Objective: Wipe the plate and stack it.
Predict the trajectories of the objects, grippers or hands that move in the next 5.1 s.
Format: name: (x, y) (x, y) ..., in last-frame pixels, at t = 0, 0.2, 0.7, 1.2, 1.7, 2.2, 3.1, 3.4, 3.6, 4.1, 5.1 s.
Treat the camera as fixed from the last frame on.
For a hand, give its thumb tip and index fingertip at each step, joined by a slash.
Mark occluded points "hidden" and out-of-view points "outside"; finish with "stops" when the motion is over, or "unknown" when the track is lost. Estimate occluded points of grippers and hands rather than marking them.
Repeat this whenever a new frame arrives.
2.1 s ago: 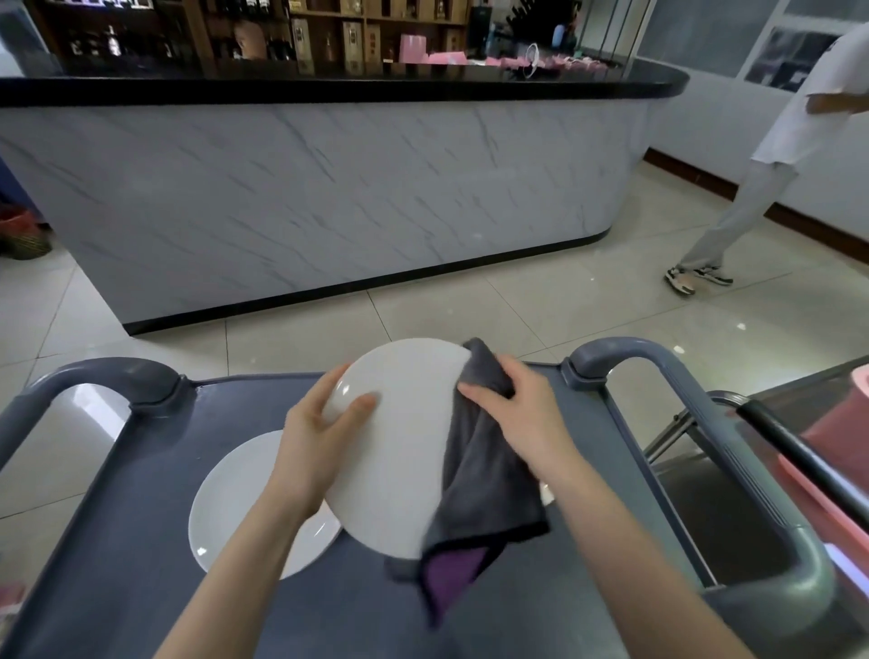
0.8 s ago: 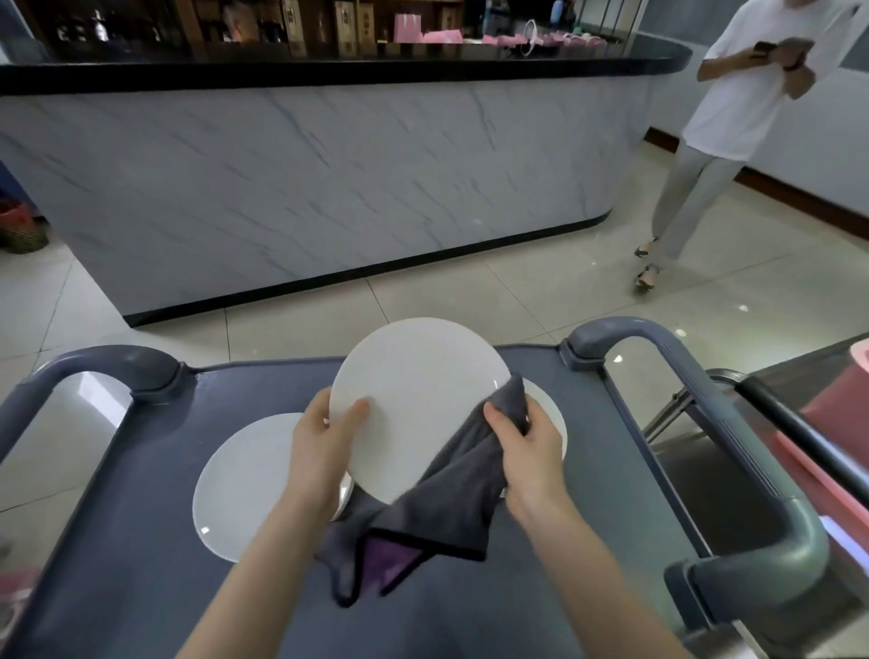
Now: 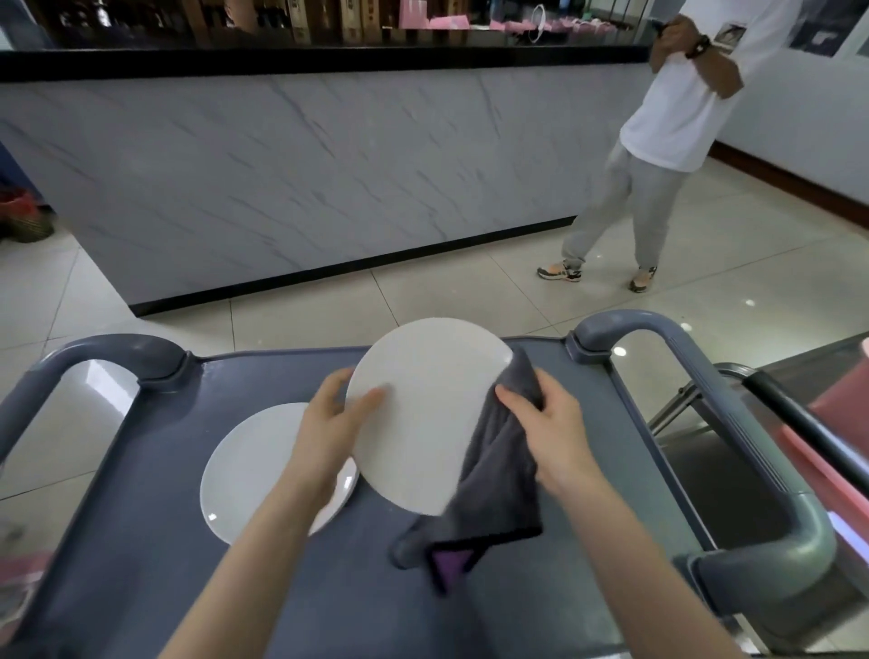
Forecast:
white round plate: (432, 416) (428, 436) (432, 412) (427, 412) (389, 419) (408, 390) (377, 376) (404, 378) (385, 385) (377, 398) (381, 396)
gray and purple cloth: (486, 482) (527, 455) (458, 499) (465, 489) (461, 458) (446, 482) (403, 465) (398, 472) (402, 495) (406, 458) (439, 427)
left hand: (381, 382)/(378, 367) (409, 362)/(414, 360) (375, 394)/(369, 391) (361, 383)/(368, 379) (395, 376)/(390, 372) (362, 385)/(353, 350) (327, 361)/(325, 327) (343, 374)/(346, 338) (329, 367)/(328, 332) (346, 364)/(351, 323) (321, 352)/(345, 337)
right hand: (494, 381)/(500, 366) (463, 370)/(460, 344) (496, 404)/(502, 391) (494, 395)/(501, 381) (450, 443)/(427, 413) (461, 410)/(476, 370) (417, 384)/(422, 340) (375, 392)/(375, 348) (423, 401)/(426, 354) (399, 340)/(388, 300) (436, 361)/(413, 313)

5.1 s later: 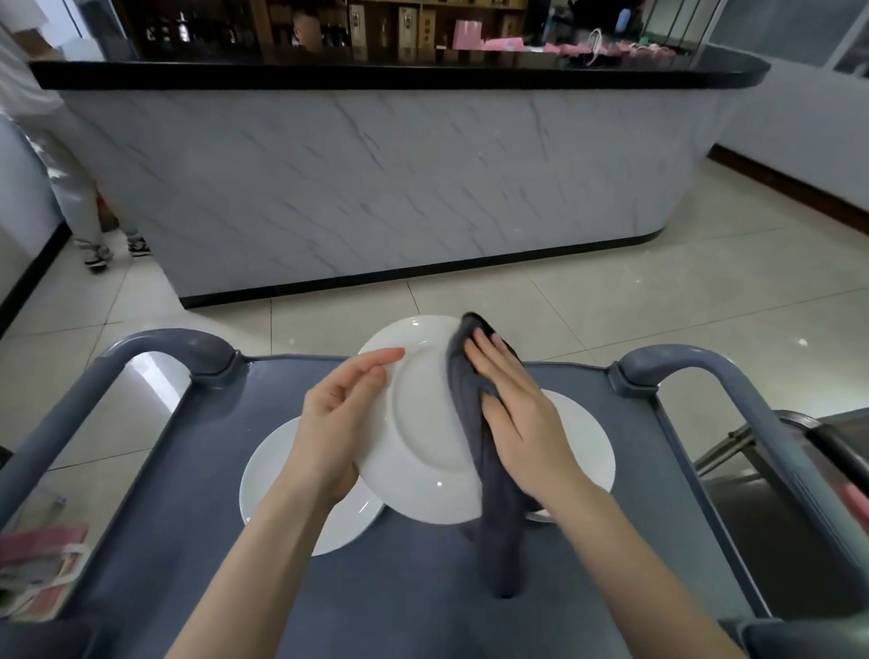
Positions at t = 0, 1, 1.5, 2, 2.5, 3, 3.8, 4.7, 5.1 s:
white round plate: (434, 419) (450, 390) (445, 439) (432, 427) (412, 425) (452, 427) (567, 446) (548, 448) (559, 438)
gray and purple cloth: (489, 455) (435, 472) (515, 471) (454, 468) (466, 587) (484, 566) (607, 572) (602, 568) (596, 566)
left hand: (378, 369)/(404, 357) (380, 372)/(384, 344) (389, 385)/(397, 349) (381, 382)/(391, 351) (363, 385)/(369, 361) (414, 379)/(422, 375) (501, 423)/(504, 415) (482, 444)/(486, 423) (483, 437)/(477, 417)
right hand: (489, 387)/(470, 337) (434, 506)/(413, 446) (450, 401)/(426, 355) (447, 420)/(427, 372) (527, 514)/(505, 470) (523, 471)/(525, 447) (630, 470)/(638, 456) (607, 468)/(603, 459) (608, 459)/(619, 427)

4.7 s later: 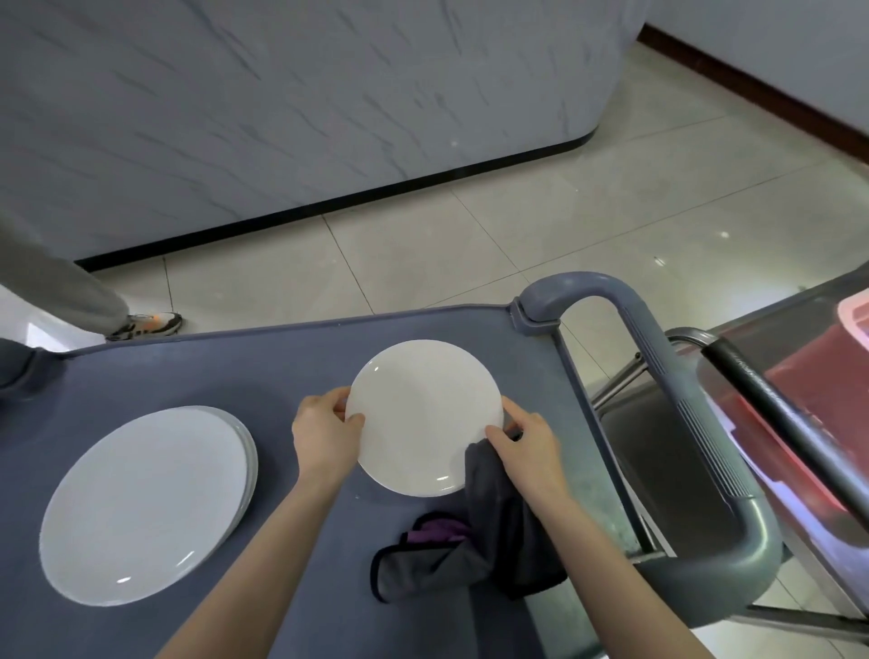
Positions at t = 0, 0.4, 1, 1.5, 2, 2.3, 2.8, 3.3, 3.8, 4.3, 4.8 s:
white round plate: (144, 505) (144, 505) (144, 505) (150, 503) (160, 496) (163, 493) (256, 438) (293, 428) (260, 437) (256, 452) (253, 441)
gray and purple cloth: (486, 537) (474, 543) (295, 574) (271, 580) (274, 585) (282, 584) (355, 566) (336, 484) (359, 442) (381, 493) (365, 462)
left hand: (352, 422)/(359, 395) (350, 415)/(345, 391) (85, 505)/(75, 478) (53, 539)/(58, 501) (69, 524)/(66, 483) (78, 510)/(60, 470) (145, 413)/(147, 370) (182, 386)/(200, 360) (152, 393)/(168, 362) (137, 397)/(159, 365) (139, 400)/(154, 369)
right hand: (492, 427)/(491, 417) (487, 422)/(501, 382) (229, 487)/(250, 447) (216, 493)/(238, 457) (235, 493)/(224, 467) (248, 483)/(228, 464) (362, 409)/(365, 397) (287, 531)/(263, 484) (302, 457)/(281, 404) (303, 398)/(289, 347) (275, 378)/(265, 332)

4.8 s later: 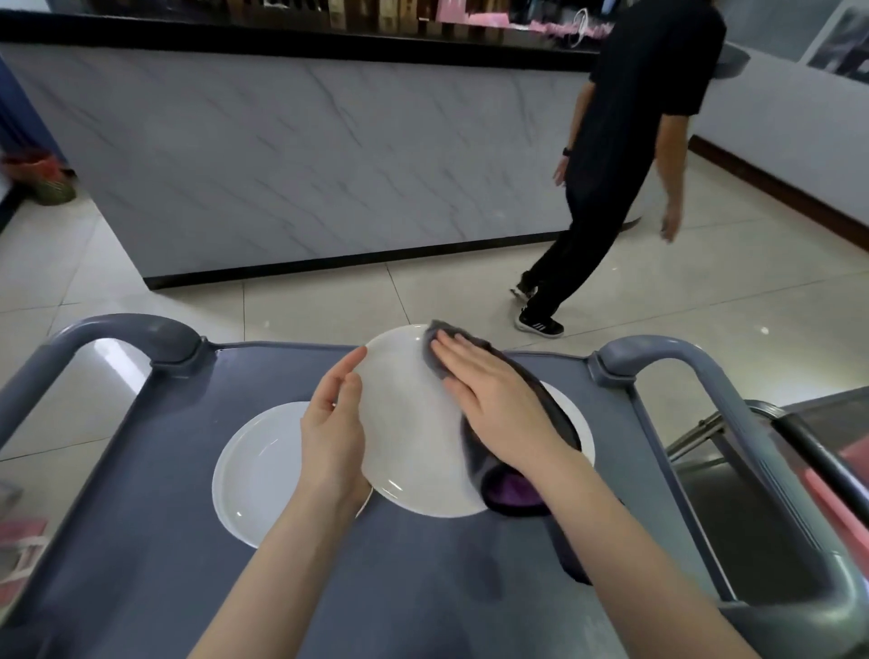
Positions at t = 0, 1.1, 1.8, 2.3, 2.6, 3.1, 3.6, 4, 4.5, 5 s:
white round plate: (434, 421) (443, 419) (405, 405) (417, 446) (406, 413) (417, 401) (435, 445) (420, 407) (406, 414) (416, 423)
gray and purple cloth: (509, 455) (457, 485) (438, 493) (499, 456) (454, 462) (453, 472) (511, 454) (448, 466) (453, 461) (478, 445)
left hand: (361, 376)/(376, 354) (367, 367)/(384, 342) (344, 371)/(342, 335) (379, 377)/(391, 357) (358, 361)/(365, 341) (355, 367)/(358, 342) (419, 375)/(433, 332) (362, 367)/(359, 329) (353, 366)/(351, 331) (370, 362)/(372, 329)
right hand: (447, 377)/(435, 342) (447, 436)/(424, 356) (477, 406)/(491, 380) (458, 362)/(461, 335) (476, 381)/(487, 360) (488, 385)/(496, 380) (466, 378)/(472, 357) (483, 395)/(495, 388) (472, 388)/(479, 381) (466, 361)/(474, 352)

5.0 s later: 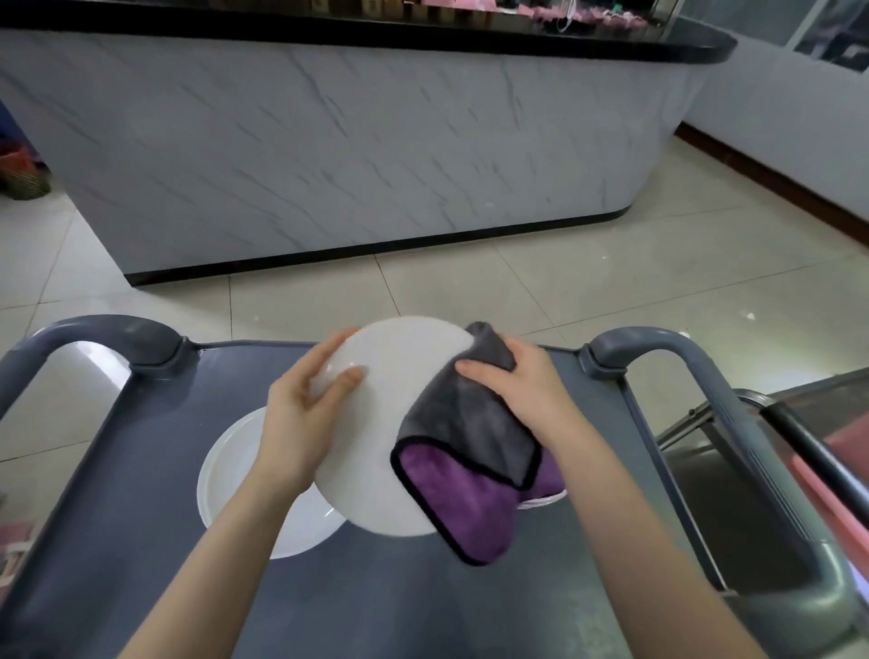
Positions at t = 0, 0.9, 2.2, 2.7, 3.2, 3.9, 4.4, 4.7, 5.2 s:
white round plate: (405, 425) (412, 406) (415, 414) (423, 440) (418, 442) (413, 394) (429, 414) (411, 397) (388, 396)
gray and purple cloth: (468, 446) (459, 461) (472, 450) (498, 451) (495, 450) (512, 436) (446, 503) (421, 481) (428, 467)
left hand: (355, 364)/(356, 329) (347, 370)/(341, 339) (359, 371)/(365, 368) (395, 362)/(403, 363) (394, 361)/(405, 359) (353, 353)/(345, 343) (376, 421)/(382, 382) (371, 383)/(374, 357) (341, 386)/(339, 348)
right hand: (456, 359)/(463, 350) (484, 374)/(492, 369) (490, 374)/(497, 363) (471, 374)/(479, 356) (468, 381)/(476, 362) (482, 405)/(480, 376) (429, 494)/(417, 449) (467, 378)/(491, 340) (435, 380)/(421, 340)

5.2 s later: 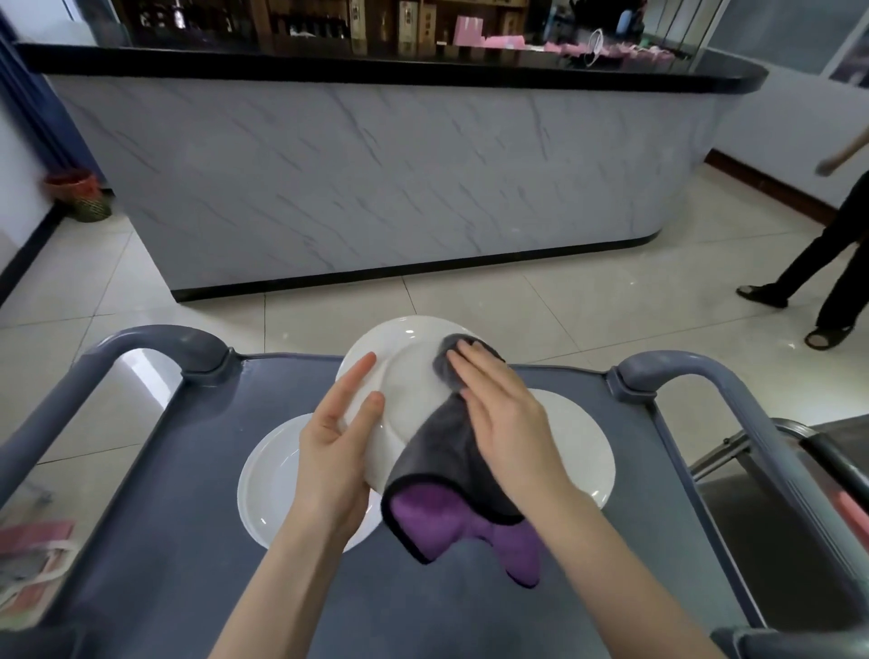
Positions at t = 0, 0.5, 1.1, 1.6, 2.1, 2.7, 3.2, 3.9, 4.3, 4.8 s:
white round plate: (424, 405) (420, 405) (432, 415) (438, 437) (423, 440) (437, 415) (471, 401) (456, 413) (455, 460) (439, 434)
gray and purple cloth: (459, 476) (448, 490) (438, 524) (465, 486) (459, 476) (502, 474) (428, 525) (468, 535) (526, 474) (487, 470)
left hand: (381, 394)/(381, 358) (373, 385)/(373, 348) (381, 387)/(376, 345) (420, 424)/(415, 367) (398, 418)/(389, 360) (407, 391)/(397, 335) (437, 384)/(417, 342) (423, 394)/(408, 354) (434, 435)/(416, 362) (389, 383)/(391, 343)
right hand: (468, 392)/(455, 354) (471, 400)/(461, 361) (457, 470)/(441, 428) (447, 363)/(429, 328) (432, 364)/(415, 330) (521, 390)/(515, 347) (443, 484)/(431, 446) (530, 458)/(529, 411) (446, 374)/(419, 342) (474, 400)/(462, 360)

